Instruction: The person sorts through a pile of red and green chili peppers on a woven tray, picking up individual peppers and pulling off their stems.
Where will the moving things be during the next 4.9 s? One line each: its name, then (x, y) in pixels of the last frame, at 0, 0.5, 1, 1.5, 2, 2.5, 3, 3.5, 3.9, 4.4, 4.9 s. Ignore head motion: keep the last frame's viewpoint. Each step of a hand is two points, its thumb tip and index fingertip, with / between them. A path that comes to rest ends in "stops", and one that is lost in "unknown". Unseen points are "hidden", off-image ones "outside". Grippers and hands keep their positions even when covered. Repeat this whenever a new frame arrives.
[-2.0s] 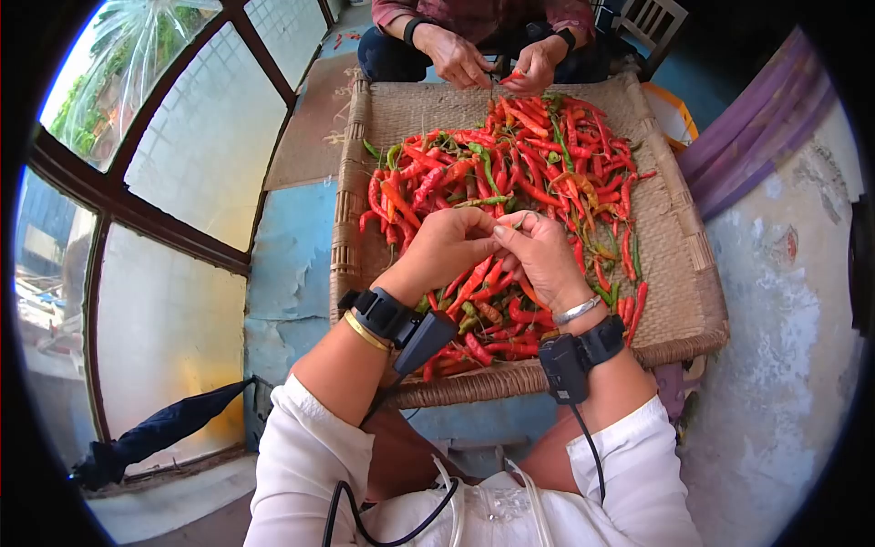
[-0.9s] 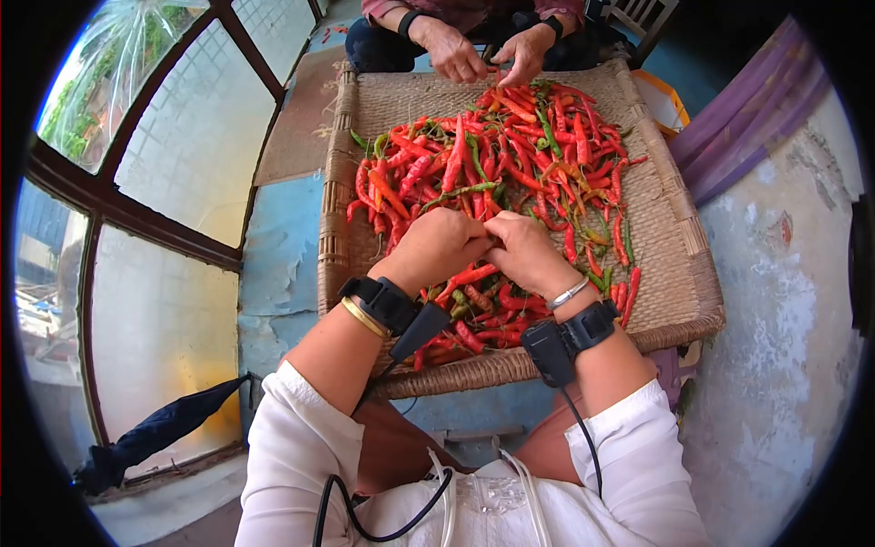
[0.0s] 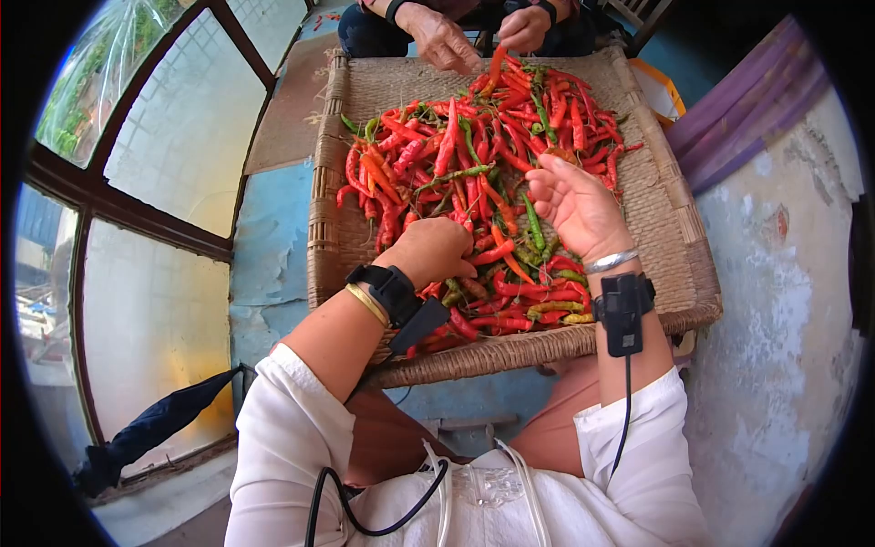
red chili pepper: (492, 253) (491, 211) (521, 219) hidden hidden hidden hidden hidden hidden hidden hidden
red chili pepper: hidden (450, 263) (457, 250) (465, 243) (547, 140) hidden hidden hidden hidden hidden hidden
red chili pepper: hidden hidden hidden hidden hidden (470, 241) (486, 230) hidden hidden hidden hidden
red chili pepper: hidden hidden hidden hidden hidden hidden hidden (464, 227) (473, 233) (492, 224) hidden
left hand: (467, 268)/(458, 257) (472, 234)/(459, 237) (450, 227)/(439, 227) (475, 217)/(468, 218) (466, 233)/(461, 223) (465, 243)/(469, 224) (486, 249)/(487, 241) (460, 239)/(453, 226) (456, 244)/(447, 232) (481, 246)/(479, 234) (468, 246)/(472, 228)
right hand: (561, 158)/(547, 163) (499, 209)/(501, 221) (544, 178)/(544, 189) (481, 220)/(479, 201) (571, 146)/(562, 151) (490, 221)/(484, 218) (495, 207)/(495, 209) (553, 166)/(547, 168) (498, 200)/(494, 214) (503, 202)/(504, 208) (510, 202)/(506, 192)

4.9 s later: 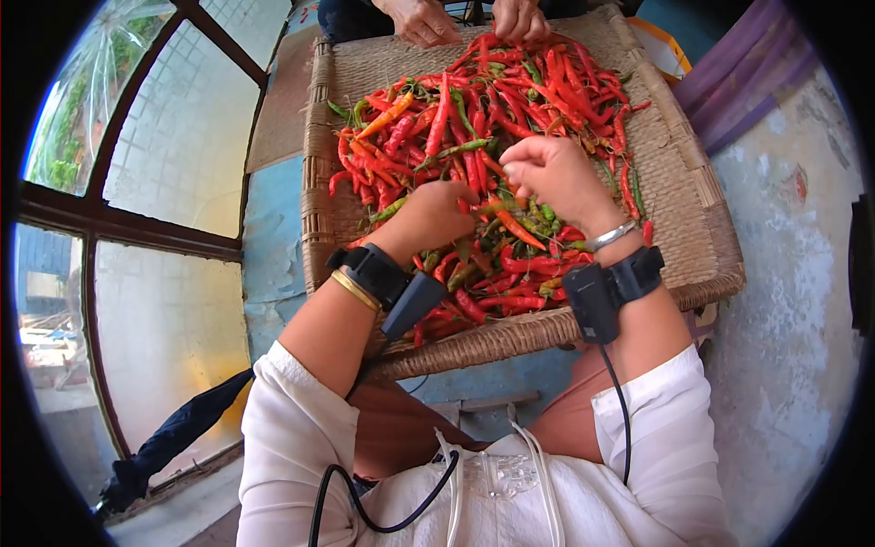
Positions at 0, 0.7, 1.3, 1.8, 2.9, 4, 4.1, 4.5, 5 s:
green chili pepper: (484, 208) (490, 188) hidden hidden hidden hidden hidden hidden hidden
long orange-red chili pepper: (517, 227) (517, 227) (517, 227) (486, 201) hidden hidden hidden hidden hidden
orange chili pepper: hidden hidden hidden hidden (425, 214) (461, 183) (458, 185) hidden hidden
left hand: (469, 223)/(472, 203) (485, 210)/(497, 205) (483, 220)/(485, 214) (496, 217)/(493, 213) (425, 223)/(409, 206) (458, 193)/(463, 187) (464, 199)/(469, 190) (467, 227)/(472, 209) (462, 213)/(460, 201)
right hand: (508, 172)/(503, 162) (495, 169)/(496, 172) (506, 202)/(508, 204) (496, 191)/(492, 204) (485, 178)/(481, 177) (476, 189)/(471, 192) (484, 184)/(484, 196) (561, 120)/(559, 125) (488, 201)/(482, 183)

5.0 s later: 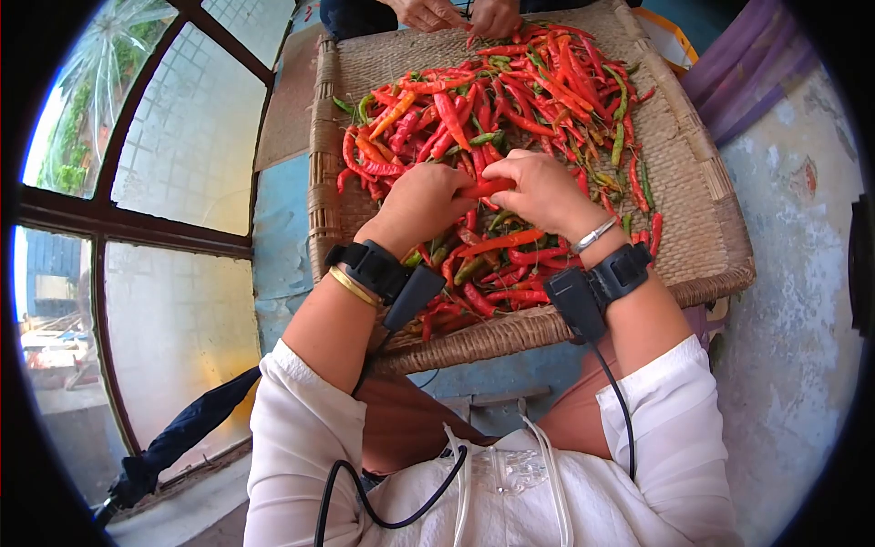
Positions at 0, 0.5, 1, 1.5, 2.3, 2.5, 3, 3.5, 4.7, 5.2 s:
orange-red chili pepper: (487, 187) (548, 99) hidden hidden hidden hidden hidden hidden hidden hidden
long orange-red chili pepper: (503, 242) (503, 242) (510, 248) (494, 185) hidden hidden hidden hidden hidden hidden
red chili pepper: hidden hidden hidden hidden hidden hidden hidden hidden (471, 212) (531, 72)
left hand: (469, 207)/(467, 194) (486, 236)/(484, 224) (489, 257)/(486, 242) (478, 207)/(474, 202) (413, 204)/(427, 195) (411, 202)/(428, 197) (450, 197)/(446, 187) (468, 204)/(470, 191) (473, 202)/(474, 192) (440, 184)/(434, 173)
right hand: (495, 194)/(489, 177) (592, 94)/(579, 101) (508, 169)/(510, 163) (492, 173)/(493, 179) (512, 149)/(503, 156) (498, 166)/(491, 170) (469, 207)/(469, 190) (485, 198)/(495, 213) (475, 206)/(479, 198) (549, 92)/(545, 86)

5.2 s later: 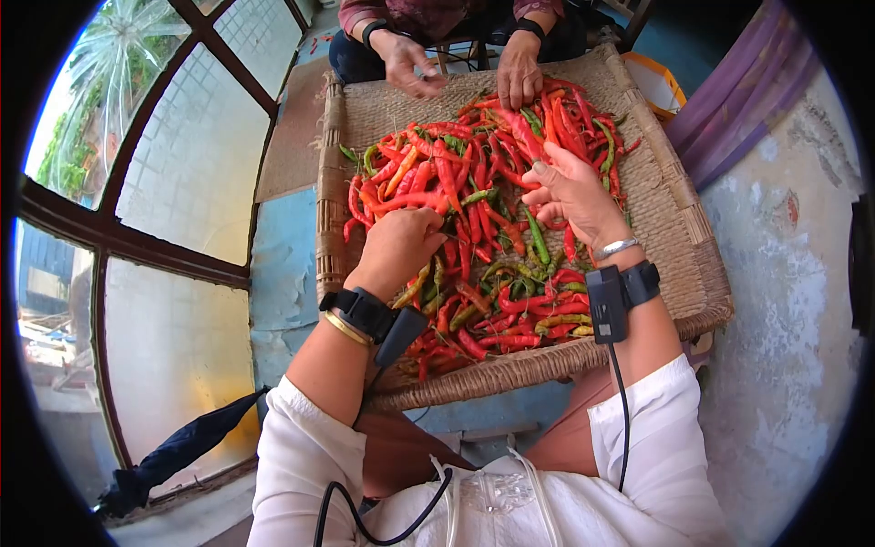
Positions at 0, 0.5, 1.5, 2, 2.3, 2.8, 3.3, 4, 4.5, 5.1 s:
yellow-green chili pepper: hidden hidden hidden hidden (456, 245) (474, 237) hidden hidden hidden hidden
red chili pepper: hidden hidden hidden hidden hidden hidden hidden (477, 237) (496, 211) hidden
left hand: (440, 239)/(434, 228) (431, 233)/(430, 213) (468, 242)/(463, 226) (454, 258)/(441, 245) (449, 260)/(440, 250) (450, 240)/(446, 226) (425, 225)/(409, 198) (466, 257)/(473, 245) (446, 224)/(441, 208) (442, 237)/(441, 226)
right hand: (541, 159)/(538, 149) (484, 238)/(489, 205) (472, 235)/(474, 233) (545, 147)/(537, 147) (486, 203)/(481, 207) (484, 215)/(484, 222) (532, 157)/(522, 158) (480, 205)/(480, 212) (505, 186)/(506, 190) (486, 210)/(488, 212)

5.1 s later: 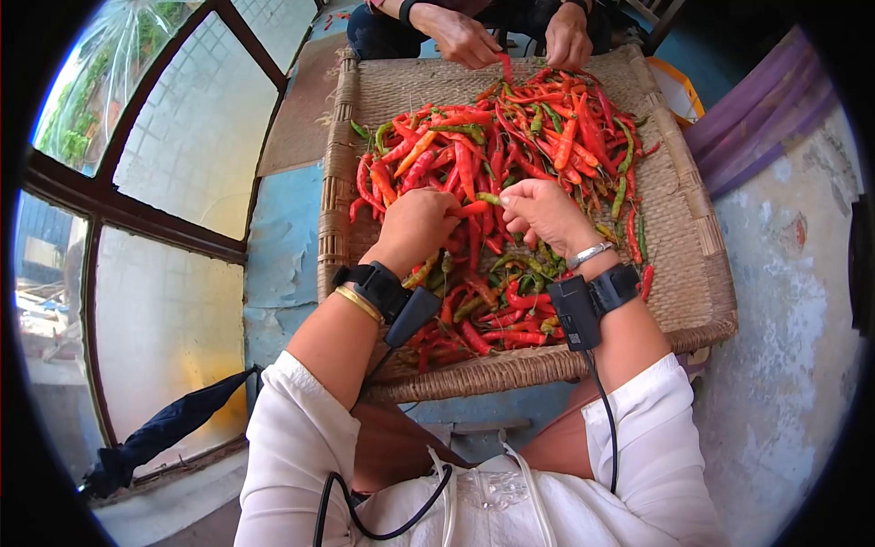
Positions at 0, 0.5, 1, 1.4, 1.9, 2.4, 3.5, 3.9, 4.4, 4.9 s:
long red chili pepper: (469, 209) (488, 219) (520, 178) hidden hidden hidden hidden hidden hidden hidden
red chili pepper: hidden hidden hidden hidden (472, 220) (483, 204) hidden hidden hidden hidden
red chili pepper: hidden hidden hidden hidden hidden hidden (481, 241) (496, 214) (514, 206) hidden
left hand: (454, 223)/(453, 211) (482, 238)/(479, 227) (469, 239)/(463, 228) (462, 280)/(463, 267) (457, 219)/(457, 217) (469, 209)/(470, 216) (491, 248)/(495, 228) (496, 255)/(507, 238) (477, 263)/(482, 249) (488, 256)/(486, 245)
right hand: (504, 199)/(504, 202) (491, 202)/(492, 209) (561, 147)/(543, 161) (514, 185)/(508, 197) (490, 225)/(481, 221) (513, 181)/(502, 184) (562, 151)/(549, 151) (497, 201)/(498, 213) (538, 163)/(528, 187) (500, 188)/(492, 195)

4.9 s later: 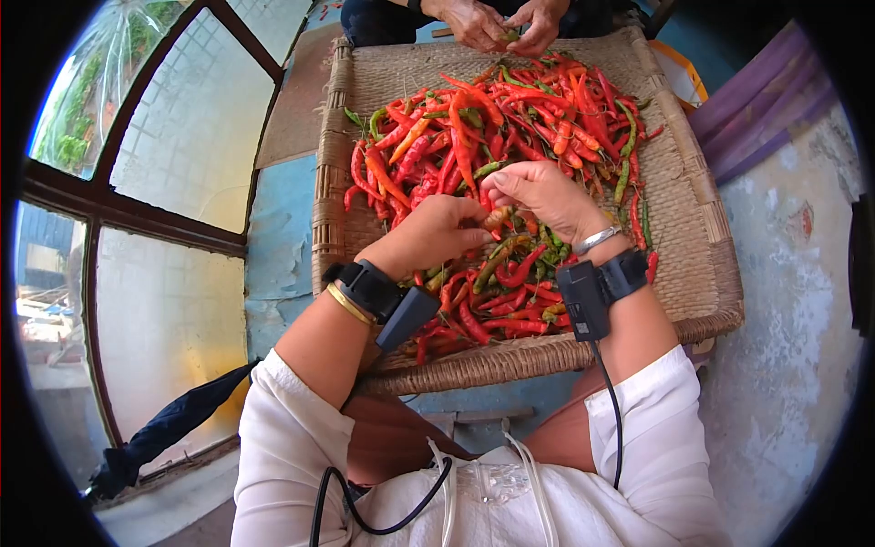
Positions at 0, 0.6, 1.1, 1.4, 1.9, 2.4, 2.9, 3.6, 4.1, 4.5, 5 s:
long orange chili pepper: hidden hidden hidden hidden (442, 226) (471, 213) (463, 174) hidden hidden hidden hidden
yellow-green chili pepper: hidden hidden hidden hidden hidden hidden hidden (480, 189) (562, 100) hidden hidden
bright orange chili pepper: hidden hidden hidden hidden hidden hidden hidden (483, 237) (489, 235) (494, 226) (500, 183)
left hand: (486, 243)/(484, 231) (484, 241)/(483, 229) (453, 246)/(436, 228) (445, 247)/(444, 228) (464, 192)/(473, 192) (482, 222)/(482, 223) (465, 212)/(475, 209) (475, 201)/(481, 198) (474, 243)/(487, 218) (473, 242)/(478, 224) (477, 226)/(474, 222)
right hand: (497, 172)/(489, 179) (512, 164)/(506, 182) (522, 149)/(511, 158) (491, 182)/(484, 183) (474, 215)/(473, 201) (483, 192)/(483, 197) (558, 133)/(545, 139) (499, 170)/(492, 174) (574, 124)/(561, 132) (501, 198)/(514, 206) (534, 145)/(528, 156)

